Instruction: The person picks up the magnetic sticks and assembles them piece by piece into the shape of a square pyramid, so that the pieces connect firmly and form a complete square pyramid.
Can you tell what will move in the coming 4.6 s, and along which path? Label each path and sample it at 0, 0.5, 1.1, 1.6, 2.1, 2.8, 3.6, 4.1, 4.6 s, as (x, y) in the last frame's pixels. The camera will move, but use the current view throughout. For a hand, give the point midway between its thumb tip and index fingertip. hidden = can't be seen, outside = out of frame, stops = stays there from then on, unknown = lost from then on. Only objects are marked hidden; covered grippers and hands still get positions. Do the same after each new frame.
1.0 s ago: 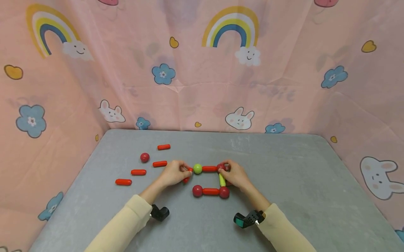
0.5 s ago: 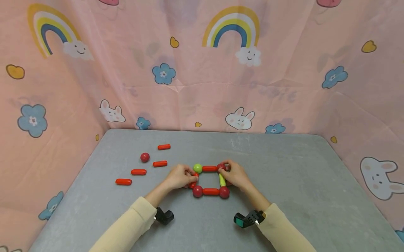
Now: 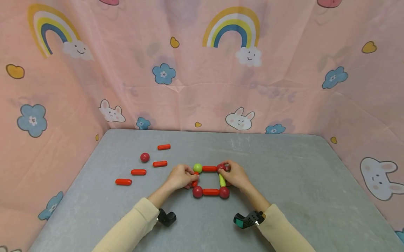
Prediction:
red magnetic stick: (160, 164) (160, 164) (160, 164) (160, 164) (161, 164) (161, 164) (166, 162) (177, 164) (188, 168)
left hand: (202, 176) (204, 176) (205, 174) (197, 165) (178, 155) (171, 160) (176, 161) (186, 164) (196, 169)

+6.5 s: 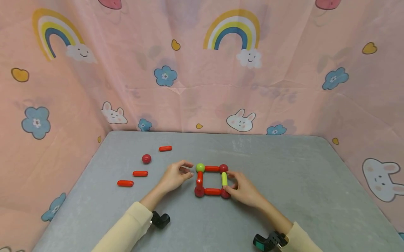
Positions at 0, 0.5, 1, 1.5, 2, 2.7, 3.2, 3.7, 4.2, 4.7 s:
red magnetic stick: (200, 177) (200, 178) (200, 181) (203, 186) stops
red magnetic stick: (199, 185) (199, 185) (204, 188) (213, 190) stops
left hand: (199, 170) (206, 166) (205, 170) (203, 176) (202, 179) (178, 175) (150, 169) (136, 177) (137, 183) (144, 182)

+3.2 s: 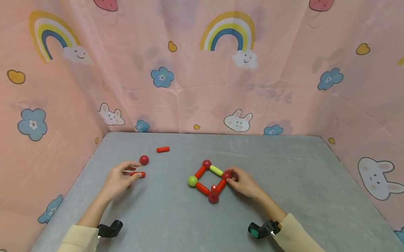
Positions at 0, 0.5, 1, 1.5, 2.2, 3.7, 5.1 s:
red magnetic stick: (123, 185) (123, 185) (123, 185) (130, 183) (158, 172) (192, 173) (193, 180)
left hand: (148, 170) (134, 178) (134, 184) (142, 183) (167, 173) (201, 174) (200, 186)

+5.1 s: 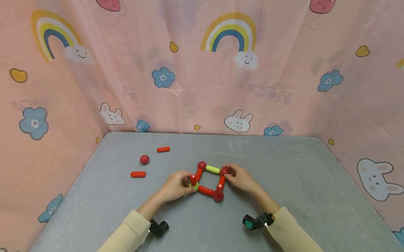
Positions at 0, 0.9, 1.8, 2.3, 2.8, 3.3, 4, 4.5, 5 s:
red magnetic stick: (206, 191) (212, 192) (211, 192) (213, 192) (219, 189) (221, 185) stops
red magnetic stick: (220, 189) (225, 184) (225, 184) (227, 183) (229, 176) (228, 171) stops
red magnetic stick: (193, 180) (198, 187) (198, 187) (200, 189) (209, 191) (214, 190) stops
left hand: (201, 186) (202, 189) (202, 168) (202, 169) (200, 176) (200, 179) (187, 174) (167, 168) (150, 167)
right hand: (229, 171) (225, 165) (231, 183) (229, 186) (232, 181) (232, 176) stops

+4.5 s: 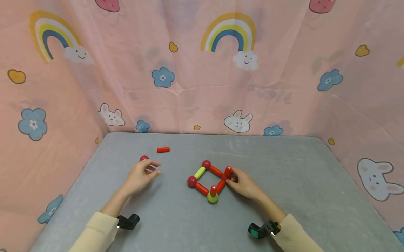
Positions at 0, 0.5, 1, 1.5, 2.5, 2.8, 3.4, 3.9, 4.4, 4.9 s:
red magnetic stick: (228, 172) (228, 172) (228, 172) (228, 172) (228, 172) (228, 172) (228, 172) (227, 169) (222, 163) (221, 162)
red magnetic stick: (213, 190) (213, 190) (213, 190) (213, 190) (213, 190) (213, 190) (213, 190) (216, 190) (221, 186) (225, 184)
red magnetic stick: (138, 175) (138, 175) (138, 174) (143, 172) (180, 172) (189, 172) (192, 174) (192, 176) (194, 181) (198, 185)
left hand: (167, 168) (149, 167) (149, 174) (153, 172) (188, 174) (198, 173) (201, 174) (199, 180) (201, 186) (203, 190)
right hand: (232, 178) (232, 177) (231, 177) (231, 178) (231, 177) (232, 178) (232, 178) (230, 174) (226, 168) (225, 166)

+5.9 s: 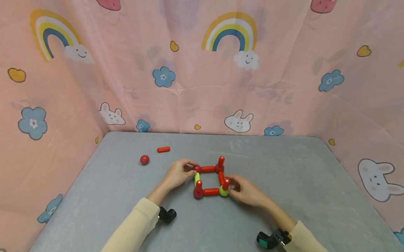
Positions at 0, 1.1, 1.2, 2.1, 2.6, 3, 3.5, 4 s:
red magnetic stick: (221, 162) (213, 159) (212, 159) (209, 160) stops
red magnetic stick: (226, 184) (231, 176) (231, 175) (231, 171) stops
red magnetic stick: (199, 185) (210, 192) (213, 191) (219, 193) stops
left hand: (202, 168) (201, 176) (201, 178) (199, 180) (185, 155) (180, 146) (178, 145) (178, 151)

